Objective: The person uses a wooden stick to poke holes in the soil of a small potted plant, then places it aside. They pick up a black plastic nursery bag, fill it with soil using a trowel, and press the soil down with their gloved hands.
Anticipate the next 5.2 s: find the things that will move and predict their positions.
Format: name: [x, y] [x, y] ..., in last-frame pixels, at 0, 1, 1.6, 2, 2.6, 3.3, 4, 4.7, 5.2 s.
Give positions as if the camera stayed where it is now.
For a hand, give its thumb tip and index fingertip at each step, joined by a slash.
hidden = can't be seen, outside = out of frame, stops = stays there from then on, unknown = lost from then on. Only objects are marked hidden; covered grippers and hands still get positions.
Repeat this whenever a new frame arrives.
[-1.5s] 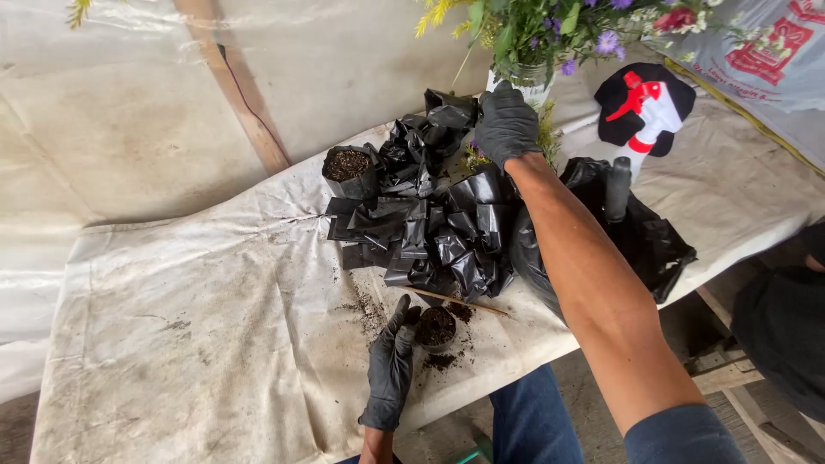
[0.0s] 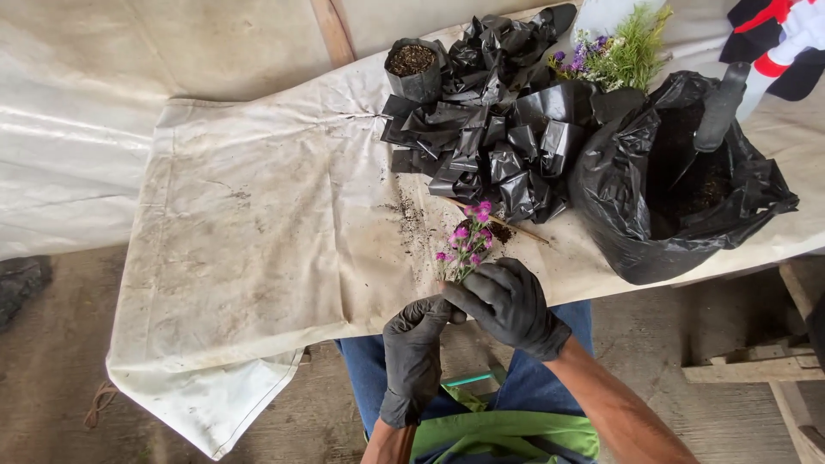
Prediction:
magenta flower sprig: [469, 240] [497, 206] [474, 218] [476, 220] [478, 223] [482, 220] [478, 222] [473, 218] [480, 217]
wooden stick: [505, 223] [505, 223] [505, 223] [505, 223] [514, 214] [547, 161] [576, 203] [585, 217] [547, 232]
left hand: [446, 302]/[456, 306] [435, 260]/[433, 245] [461, 230]/[448, 202] [467, 224]/[461, 213] [466, 227]/[462, 210] [468, 227]/[466, 212] [480, 228]/[470, 212] [471, 220]/[463, 207] [472, 220]/[465, 207]
right hand: [459, 289]/[442, 285] [472, 232]/[483, 215] [465, 230]/[471, 222] [467, 232]/[475, 212] [525, 234]/[531, 216] [530, 234]/[537, 213] [519, 228]/[519, 220] [527, 232]/[530, 223] [493, 241]/[500, 238]

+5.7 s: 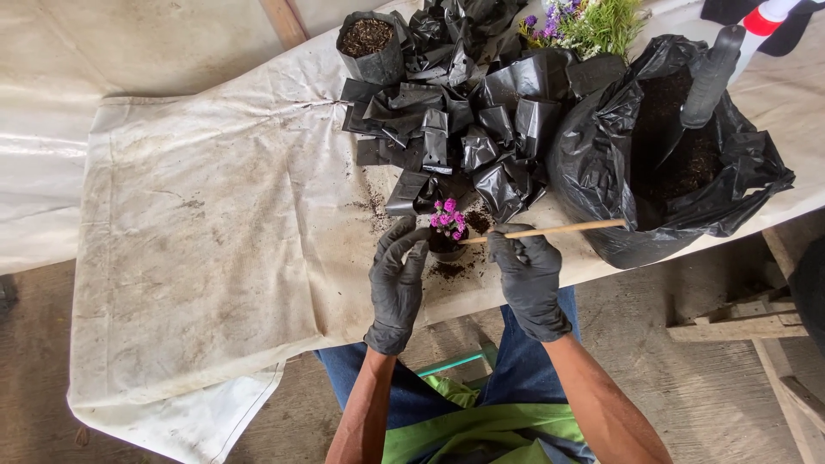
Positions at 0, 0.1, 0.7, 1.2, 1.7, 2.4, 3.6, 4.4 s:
wooden stick: [543, 232] [534, 232] [544, 234] [550, 234] [537, 228] [538, 226] [521, 262] [537, 189]
left hand: [425, 243]/[424, 232] [433, 246]/[433, 239] [427, 242]/[419, 223] [435, 245]/[430, 227] [437, 248]/[438, 238] [427, 261]/[433, 229] [434, 251]/[413, 214] [481, 260]/[404, 206]
right hand: [489, 237]/[492, 230] [483, 236]/[486, 232] [491, 232]/[493, 222] [496, 226]/[497, 218] [489, 237]/[491, 230] [487, 226]/[491, 218] [471, 256]/[481, 245] [513, 230]/[517, 219]

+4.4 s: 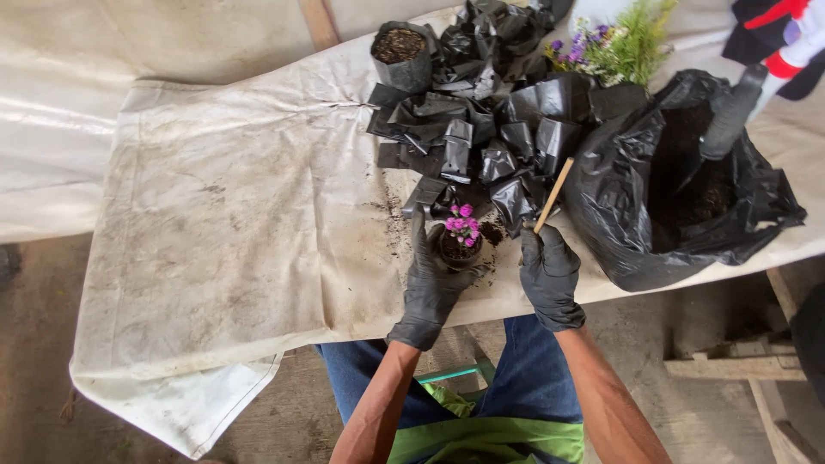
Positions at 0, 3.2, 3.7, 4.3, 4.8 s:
magenta flower sprig: [462, 226] [44, 328] stops
small soil-filled black pot: [456, 247] [92, 336] [87, 338] [92, 336] [98, 331]
wooden stick: [552, 200] hidden hidden [461, 288] [431, 309]
left hand: [492, 262]/[422, 203] [116, 327]/[45, 352] [111, 322]/[44, 343] [120, 330]/[31, 375] [154, 364]/[88, 419]

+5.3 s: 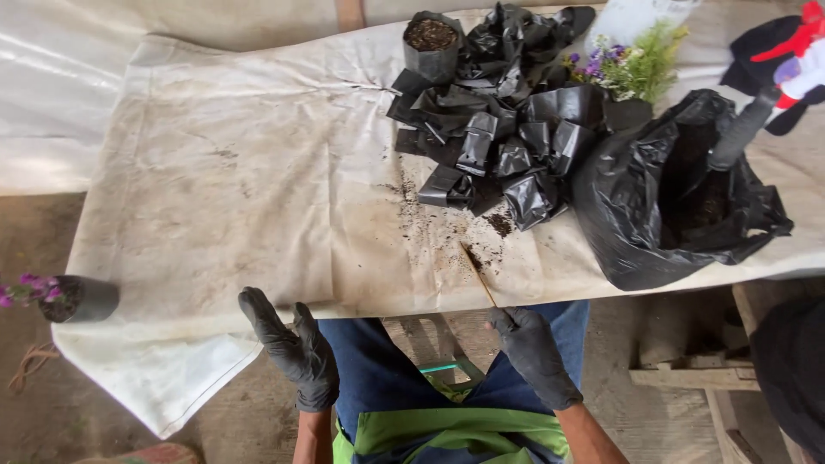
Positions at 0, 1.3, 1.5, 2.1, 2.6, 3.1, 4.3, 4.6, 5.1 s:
wooden stick: [485, 286] [484, 227] stops
empty black nursery bag: [478, 143] [482, 138] [494, 128] [436, 90] [432, 98] [441, 112] [448, 110] [434, 103] [437, 101]
left hand: [300, 311]/[253, 306] [357, 220]/[351, 201] [373, 179]/[379, 166] [421, 82]/[421, 86] [422, 112]/[416, 105] [437, 138]/[431, 115] [420, 109]/[417, 103] [402, 109]/[404, 108] [404, 111]/[409, 106]
right hand: [488, 321]/[485, 308] [473, 176]/[472, 178] [477, 148]/[474, 147] [459, 75]/[464, 68] [428, 115]/[443, 86] [461, 109]/[456, 98] [465, 90]/[472, 87] [466, 96]/[472, 86] [448, 102]/[454, 113]

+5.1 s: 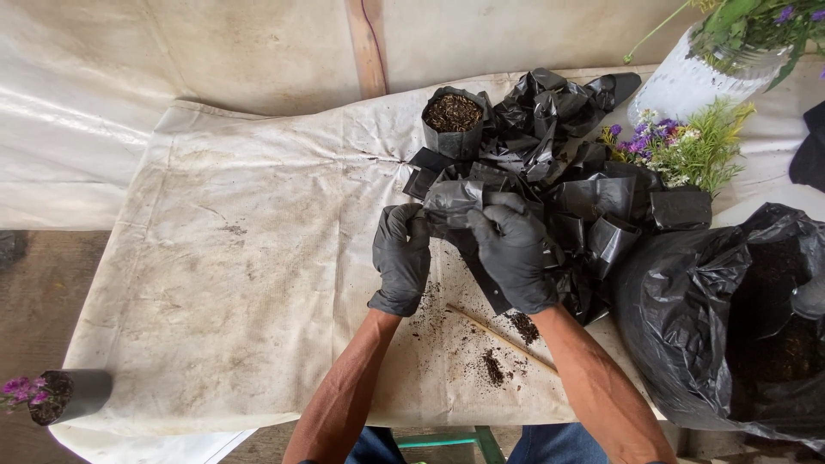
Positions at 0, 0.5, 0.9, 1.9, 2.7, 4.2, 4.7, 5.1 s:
empty black nursery bag: [454, 205] [461, 211] [465, 200] [458, 332] [464, 420] [461, 369] [457, 359] [436, 342]
left hand: [417, 213]/[423, 209] [426, 212]/[429, 206] [423, 201]/[429, 191] [419, 312]/[431, 273] [404, 384]/[420, 352] [423, 313]/[434, 311] [432, 323]/[442, 305] [407, 304]/[429, 301]
right hand: [466, 211]/[473, 223] [474, 215]/[481, 229] [476, 216]/[484, 228] [464, 331]/[439, 304] [442, 448]/[415, 420] [433, 393]/[419, 366] [448, 370]/[444, 358] [462, 365]/[446, 351]

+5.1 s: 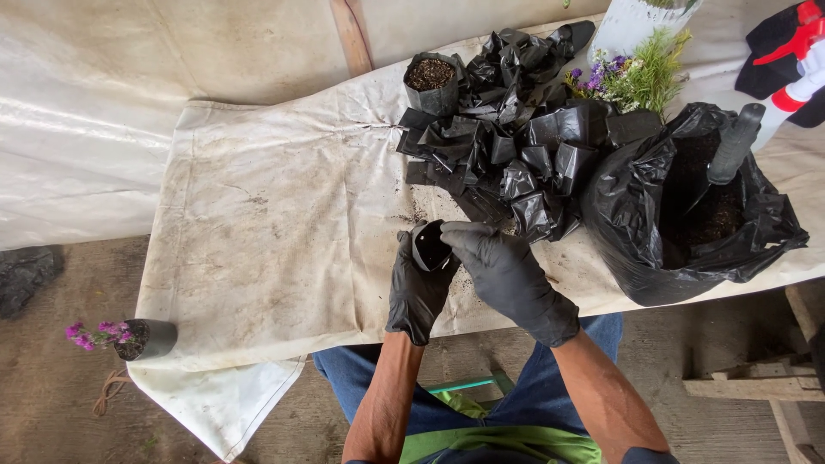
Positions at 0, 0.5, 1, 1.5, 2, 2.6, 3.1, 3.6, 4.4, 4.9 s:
empty black nursery bag: [432, 246] [427, 252] [435, 253] [430, 255] [428, 260] [421, 266] [414, 244] [456, 245] [469, 257] [493, 270]
black garden trowel: [723, 169] [723, 169] [723, 169] [723, 169] [723, 169] [824, 161] outside [778, 224] [767, 235] [767, 235]
left hand: [408, 229]/[425, 224] [417, 229]/[436, 226] [414, 232]/[435, 229] [410, 233]/[433, 234] [463, 256]/[446, 258] [461, 267]/[443, 259] [451, 250]/[434, 234] [444, 223]/[461, 226] [452, 238]/[472, 241] [474, 245]/[493, 249]
right hand: [449, 248]/[436, 239] [428, 258]/[433, 210] [438, 260]/[443, 239] [450, 261]/[458, 215] [693, 137]/[816, 62] outside outside [783, 213]/[779, 217] outside [533, 289]/[541, 261]

